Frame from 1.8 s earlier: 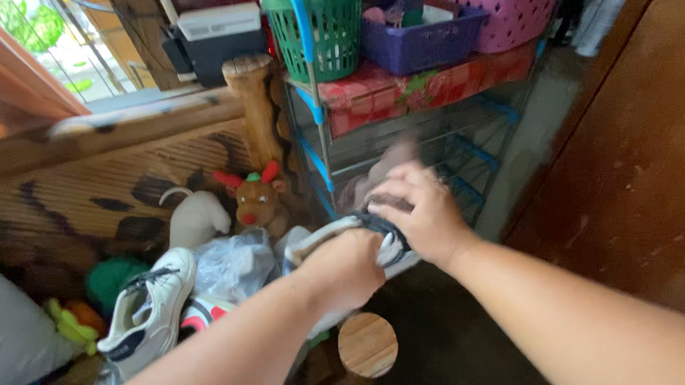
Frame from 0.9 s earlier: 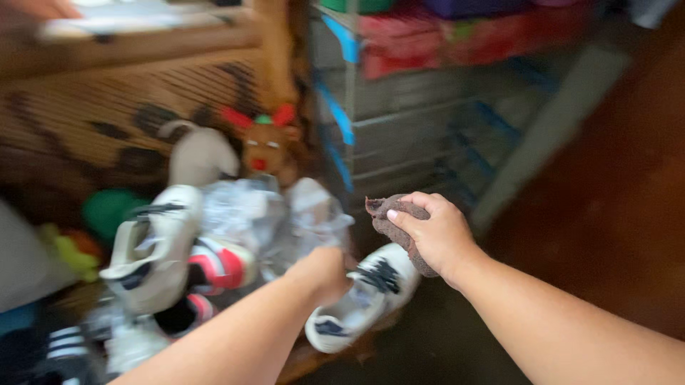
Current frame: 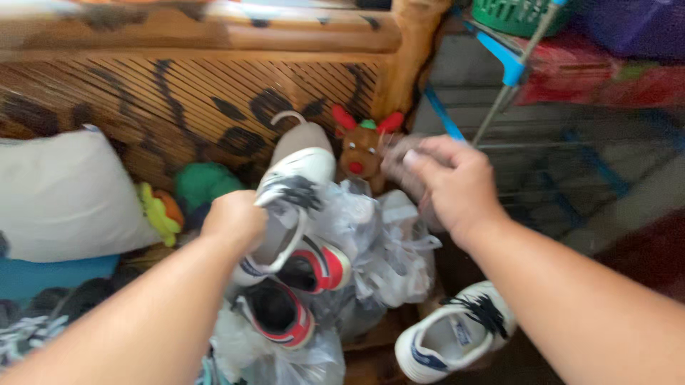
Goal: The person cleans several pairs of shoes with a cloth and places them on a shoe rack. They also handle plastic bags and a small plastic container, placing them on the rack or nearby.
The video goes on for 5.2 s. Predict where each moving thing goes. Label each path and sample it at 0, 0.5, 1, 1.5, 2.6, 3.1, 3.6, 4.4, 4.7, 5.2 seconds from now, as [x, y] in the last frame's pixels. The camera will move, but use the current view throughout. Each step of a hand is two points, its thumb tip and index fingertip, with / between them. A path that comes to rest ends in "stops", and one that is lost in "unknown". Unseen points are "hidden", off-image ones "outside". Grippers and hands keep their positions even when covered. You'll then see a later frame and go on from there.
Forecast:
white sneaker with black laces: [284, 212] [365, 231] [347, 226] [355, 234] [470, 226] [471, 245] [471, 238] [489, 201] [521, 204] [524, 223]
brown cloth: [407, 171] [426, 174] [428, 154] [439, 134] [581, 212] [555, 178] [571, 175] [580, 245] [605, 252] [613, 262]
left hand: [255, 215]/[258, 215] [317, 219]/[317, 210] [302, 223]/[308, 216] [351, 232]/[356, 227] [487, 209]/[486, 167] [487, 230]/[502, 194] [477, 216]/[493, 181] [490, 212]/[477, 181] [483, 157]/[464, 158] [549, 233]/[519, 207]
right hand: [406, 156]/[403, 150] [421, 149]/[427, 146] [430, 142]/[433, 137] [437, 175]/[433, 161] [552, 196]/[547, 191] [540, 189]/[540, 176] [545, 186]/[541, 168] [611, 171]/[543, 187] [610, 181]/[568, 187] [606, 186]/[566, 196]

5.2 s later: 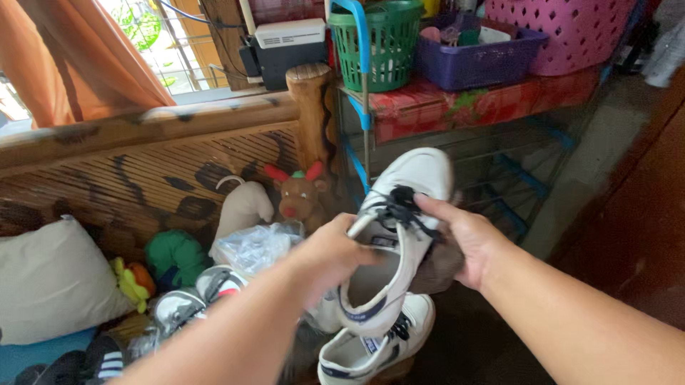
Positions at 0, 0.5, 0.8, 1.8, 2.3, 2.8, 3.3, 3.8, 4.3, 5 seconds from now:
white sneaker with black laces: [394, 241] [312, 263] [269, 259] outside outside [107, 366] [107, 366] [107, 366] [107, 366] outside
brown cloth: [441, 262] [340, 211] [339, 236] outside stops
red, black and white sneaker: [180, 310] [180, 310] [180, 310] [180, 310] [180, 310] [194, 325] [197, 320] [129, 317] outside outside
red, black and white sneaker: [222, 286] [222, 286] [222, 286] [222, 286] [222, 286] [160, 298] [163, 275] outside outside outside
left hand: [376, 246]/[367, 228] [333, 241]/[349, 247] [277, 257]/[288, 253] outside [95, 383]/[97, 379] [222, 312]/[235, 317] [230, 325]/[220, 331] [150, 301]/[152, 306] outside outside
right hand: [425, 197]/[411, 211] [327, 236]/[328, 220] [344, 202]/[344, 200] [101, 376]/[114, 353] [188, 320]/[192, 306] [232, 301]/[236, 289] [276, 286]/[272, 278] [231, 270]/[224, 260] [140, 360]/[151, 345] outside

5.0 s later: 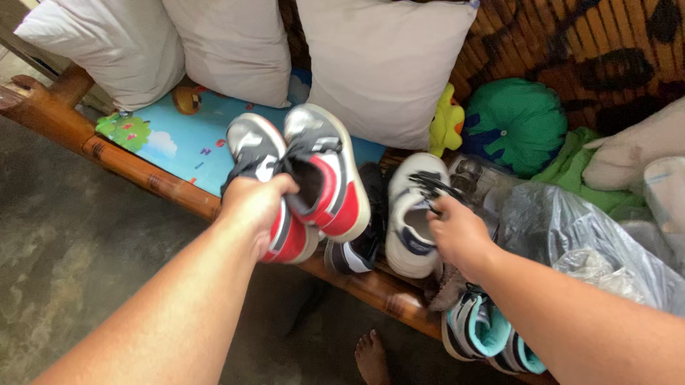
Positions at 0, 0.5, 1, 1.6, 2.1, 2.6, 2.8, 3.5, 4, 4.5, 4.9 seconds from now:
white sneaker with black laces: [415, 214] [429, 153] stops
brown cloth: [444, 287] [444, 287] [555, 216] hidden hidden hidden hidden hidden hidden hidden hidden
red, black and white sneaker: [268, 184] [316, 183] [399, 201] hidden hidden hidden hidden hidden hidden hidden hidden
red, black and white sneaker: [326, 173] [378, 182] [447, 212] hidden hidden hidden hidden hidden hidden hidden hidden
left hand: [293, 182]/[288, 184] [343, 188]/[340, 192] [400, 201]/[383, 201] unknown
right hand: [434, 225]/[430, 216] [478, 263]/[474, 241] [571, 181]/[574, 183] unknown

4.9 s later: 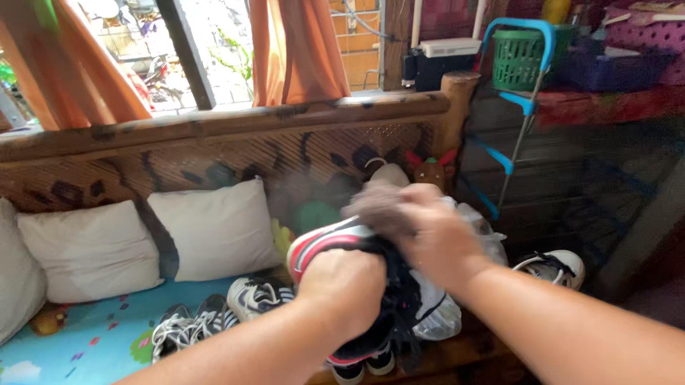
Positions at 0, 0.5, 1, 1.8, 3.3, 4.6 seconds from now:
brown cloth: [382, 211] [423, 236] [436, 288] [459, 278] [357, 261] [389, 224]
red, black and white sneaker: [340, 244] [346, 231] [372, 208] [295, 199] [341, 304] [300, 286]
red, black and white sneaker: [391, 315] [368, 320] [369, 323] [351, 267] [323, 225] [357, 274]
left hand: [362, 292]/[364, 294] [341, 279]/[342, 274] [359, 266]/[358, 257] [324, 247]/[327, 246] [327, 239]/[333, 235] [323, 269]/[339, 265]
right hand: [388, 235]/[386, 214] [431, 239]/[410, 227] [404, 257]/[401, 255] [457, 252]/[423, 236] [372, 285]/[359, 264] [389, 247]/[384, 234]

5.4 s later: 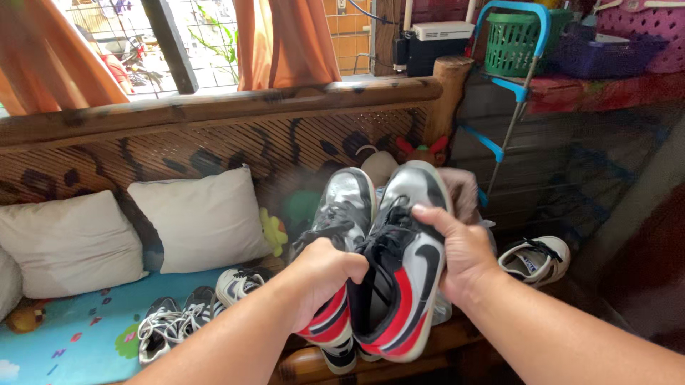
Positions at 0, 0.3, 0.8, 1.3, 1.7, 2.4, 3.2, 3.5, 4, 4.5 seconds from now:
brown cloth: [460, 195] [458, 198] [364, 215] [425, 189] [403, 185] [335, 222] [356, 158] [421, 166] [379, 124] [343, 179]
red, black and white sneaker: [337, 246] [336, 222] [314, 221] [330, 225] [336, 236] [412, 225] [357, 306] [341, 288] [343, 295] [290, 217]
red, black and white sneaker: [405, 262] [400, 249] [365, 297] [368, 291] [389, 306] [401, 314] [417, 277] [393, 249] [403, 257] [344, 283]
left hand: [364, 273]/[366, 273] [358, 278]/[362, 270] [350, 266]/[336, 272] [342, 268]/[339, 268] [357, 277]/[355, 280] [359, 283]/[353, 276] [355, 252]/[362, 262] [341, 227]/[350, 240] [343, 230]/[353, 238] [321, 239]/[323, 225]
right hand: [418, 211]/[412, 212] [422, 194]/[407, 200] [392, 240]/[380, 219] [445, 205]/[429, 187] [420, 213]/[415, 200] [375, 225]/[368, 215] [391, 192]/[374, 170] [437, 172]/[421, 153] [400, 159]/[394, 142] [391, 217]/[377, 201]

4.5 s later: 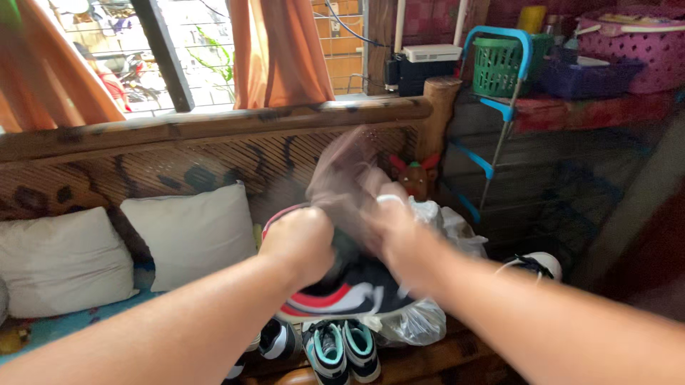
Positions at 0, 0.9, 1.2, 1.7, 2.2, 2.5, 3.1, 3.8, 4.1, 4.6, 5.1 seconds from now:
brown cloth: [348, 187] [410, 346] [308, 287] [358, 277] [425, 264] hidden hidden hidden hidden hidden hidden
red, black and white sneaker: [294, 225] outside outside [280, 309] [481, 263] [575, 242] [571, 203] [515, 194] [481, 188] [470, 185] [475, 189]
red, black and white sneaker: [348, 291] [235, 334] [210, 362] [311, 272] [529, 230] [627, 211] [606, 174] [554, 175] [530, 175] [517, 182] [496, 183]
left hand: [326, 247]/[327, 233] [209, 344]/[201, 356] [178, 371]/[173, 383] [288, 277]/[281, 282] [512, 237]/[495, 249] [621, 229]/[592, 230] [592, 200]/[575, 194] [531, 195]/[511, 185] [487, 187]/[482, 181] [490, 196]/[486, 190] [510, 210]/[509, 201]
right hand: [396, 225]/[381, 209] [407, 339]/[402, 335] [322, 306]/[322, 267] [339, 328]/[325, 267] [557, 277]/[548, 256] [642, 257]/[641, 237] [613, 195]/[625, 188] [564, 184]/[566, 183] [544, 182]/[539, 180] [530, 189]/[527, 188] [509, 198]/[501, 189]

